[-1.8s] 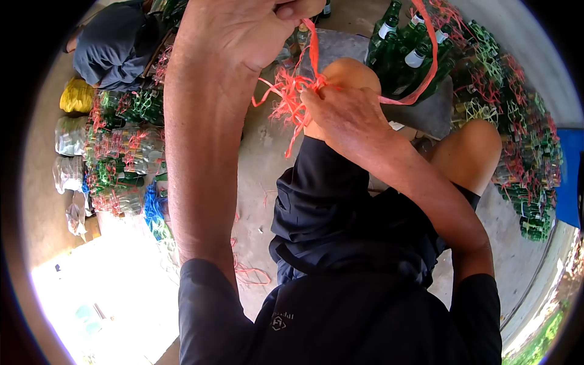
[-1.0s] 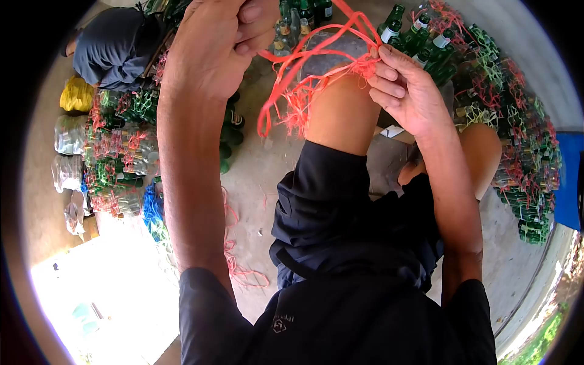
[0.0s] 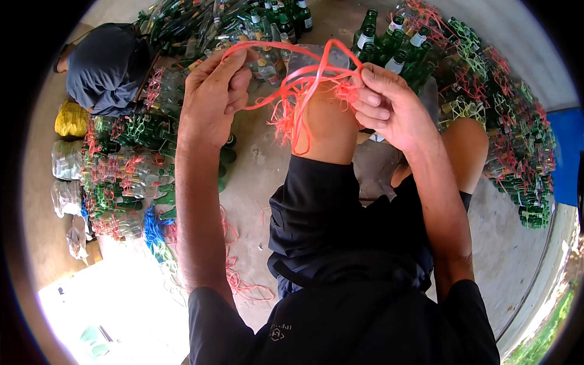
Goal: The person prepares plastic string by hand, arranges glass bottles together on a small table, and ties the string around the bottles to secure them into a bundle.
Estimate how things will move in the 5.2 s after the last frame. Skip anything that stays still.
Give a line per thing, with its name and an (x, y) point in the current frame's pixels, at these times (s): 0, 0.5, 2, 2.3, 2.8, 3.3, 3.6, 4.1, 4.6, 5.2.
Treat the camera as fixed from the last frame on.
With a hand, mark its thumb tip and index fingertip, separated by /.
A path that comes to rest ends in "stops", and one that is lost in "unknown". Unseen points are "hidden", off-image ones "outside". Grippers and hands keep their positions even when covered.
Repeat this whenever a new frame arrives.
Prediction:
red plastic string: (310, 80) (311, 107) (324, 116) (367, 128) (397, 145) (412, 170) (422, 204) (452, 173) (456, 192) (438, 187)
left hand: (239, 50)/(255, 57) (231, 72)/(241, 76) (141, 69)/(154, 66) (142, 65)/(153, 63) (151, 70)/(163, 69) (164, 84)/(174, 84) (161, 97)/(169, 97) (214, 99)/(219, 97) (387, 140)/(386, 128) (418, 179)/(422, 171)
right hand: (368, 72)/(366, 83) (375, 108)/(369, 120) (514, 157)/(509, 157) (516, 172)/(510, 163) (529, 196)/(524, 193) (533, 216)/(529, 215) (524, 219)/(520, 218) (512, 220)/(506, 217) (531, 221)/(524, 219) (537, 224)/(532, 218)

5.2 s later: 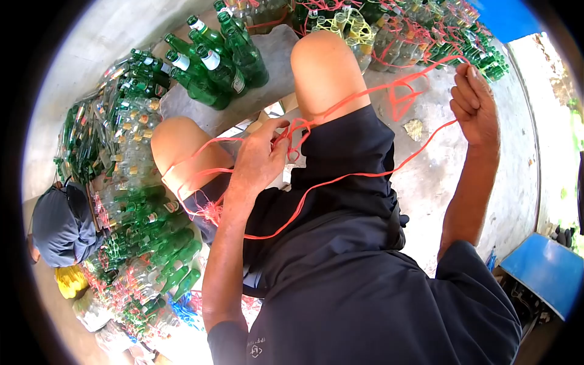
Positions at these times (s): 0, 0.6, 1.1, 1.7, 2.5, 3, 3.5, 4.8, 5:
red plastic string: (297, 132) (261, 129) (253, 122) (241, 140) (243, 141) (243, 143) (212, 210) (192, 226) (191, 225)
left hand: (283, 138)/(285, 126) (233, 132)/(238, 127) (202, 128)/(205, 118) (220, 133)/(226, 126) (219, 137)/(222, 130) (200, 141)/(204, 135) (140, 155)/(143, 141) (80, 202)/(80, 172) (85, 202)/(85, 175)
right hand: (472, 71)/(458, 68) (502, 83)/(493, 76) (468, 96)/(465, 95) (285, 120)/(283, 124) (323, 92)/(318, 115) (347, 89)/(345, 111) (435, 67)/(426, 75) (233, 180)/(226, 167) (239, 170)/(248, 175)

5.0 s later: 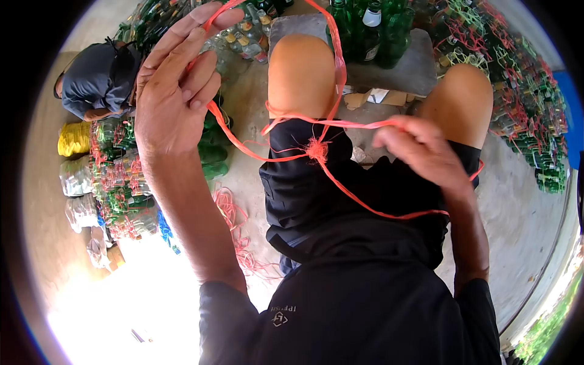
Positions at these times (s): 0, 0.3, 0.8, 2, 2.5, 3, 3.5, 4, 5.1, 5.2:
red plastic string: (316, 149) (313, 149) (315, 152) (332, 159) (327, 162) (326, 160) (339, 161) (354, 136) (382, 77) (396, 81)
left hand: (190, 31)/(211, 7) (201, 46)/(218, 24) (202, 59)/(213, 39) (288, 110)/(274, 123) (240, 92)/(232, 118) (189, 89)/(206, 87) (191, 69)/(213, 58) (188, 52)/(209, 41) (186, 75)/(194, 68) (183, 76)/(191, 69)
right hand: (386, 130)/(382, 140) (505, 119)/(492, 132) (546, 148)/(535, 147) (549, 148)/(544, 150) (553, 182)/(550, 182) (538, 215)/(541, 216) (346, 184)/(355, 163) (368, 135)/(358, 142) (491, 114)/(487, 119) (506, 115)/(501, 123)

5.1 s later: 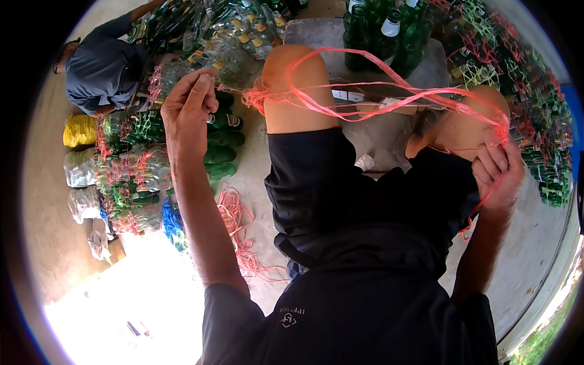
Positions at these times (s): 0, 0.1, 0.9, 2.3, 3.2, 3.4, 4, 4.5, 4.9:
red plastic string: (406, 96) (420, 101) (461, 101) (494, 118) (467, 116) (461, 116) (453, 123) (447, 125) (444, 126)
left hand: (204, 77)/(212, 70) (200, 77)/(209, 70) (251, 91)/(251, 88) (296, 295)/(296, 299) (466, 130)/(462, 113) (459, 123)/(459, 117) (450, 125)/(451, 126) (440, 118)/(442, 129) (435, 117)/(438, 129)
right hand: (504, 135)/(500, 141) (517, 136)/(513, 145) (536, 144)/(529, 147) (539, 141)/(531, 131) (479, 130)/(469, 127) (472, 131)/(464, 127) (463, 132)/(466, 123) (462, 130)/(460, 124) (463, 131)/(463, 127)

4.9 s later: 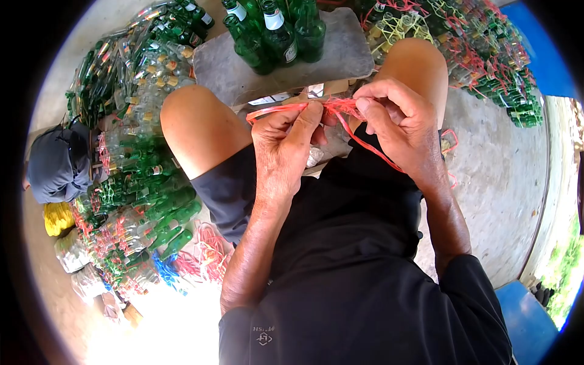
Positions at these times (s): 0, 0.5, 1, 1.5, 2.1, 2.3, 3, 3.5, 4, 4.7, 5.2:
red plastic string: (336, 108) (337, 108) (335, 109) (332, 116) (325, 123) (323, 123) (331, 134) (331, 135) (327, 139) (325, 146) (322, 153)
left hand: (318, 104)/(331, 114) (306, 104)/(322, 111) (302, 103)/(318, 103) (325, 119)/(327, 116) (321, 126)/(324, 120) (324, 127)/(328, 123) (322, 139)/(329, 144) (317, 134)/(324, 141) (306, 128)/(313, 128) (301, 135)/(308, 135) (296, 144)/(299, 150)
right hand: (363, 103)/(362, 98) (370, 101)/(366, 101) (365, 100)/(357, 103) (357, 108)/(352, 111) (342, 128)/(343, 109) (343, 125)/(345, 117) (344, 126)/(345, 130) (344, 128)/(346, 133) (343, 130)/(343, 137) (343, 140)/(340, 149) (347, 144)/(345, 157)

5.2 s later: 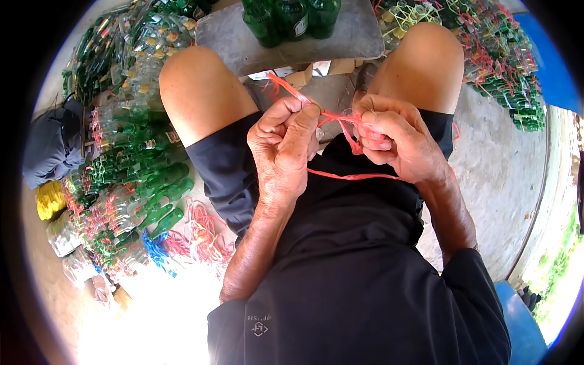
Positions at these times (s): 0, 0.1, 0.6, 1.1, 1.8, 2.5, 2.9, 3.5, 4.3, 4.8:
red plastic string: (339, 120) (339, 119) (339, 118) (338, 116) (338, 118) (341, 123) (338, 127) (338, 136) (349, 129) (346, 125)
left hand: (310, 107)/(314, 114) (310, 108)/(315, 105) (310, 101)/(317, 105) (312, 99)/(323, 99) (315, 99)/(325, 101) (317, 101)/(334, 111) (321, 108)/(336, 118) (310, 112)/(319, 123) (328, 133)/(339, 131) (320, 127)/(327, 127)
right hand: (367, 112)/(364, 127) (367, 111)/(363, 126) (350, 112)/(354, 136) (353, 110)/(358, 131) (352, 111)/(355, 125) (351, 115)/(351, 124) (348, 120)/(354, 136) (360, 131)/(374, 133) (361, 115)/(367, 129) (364, 118)/(370, 129)

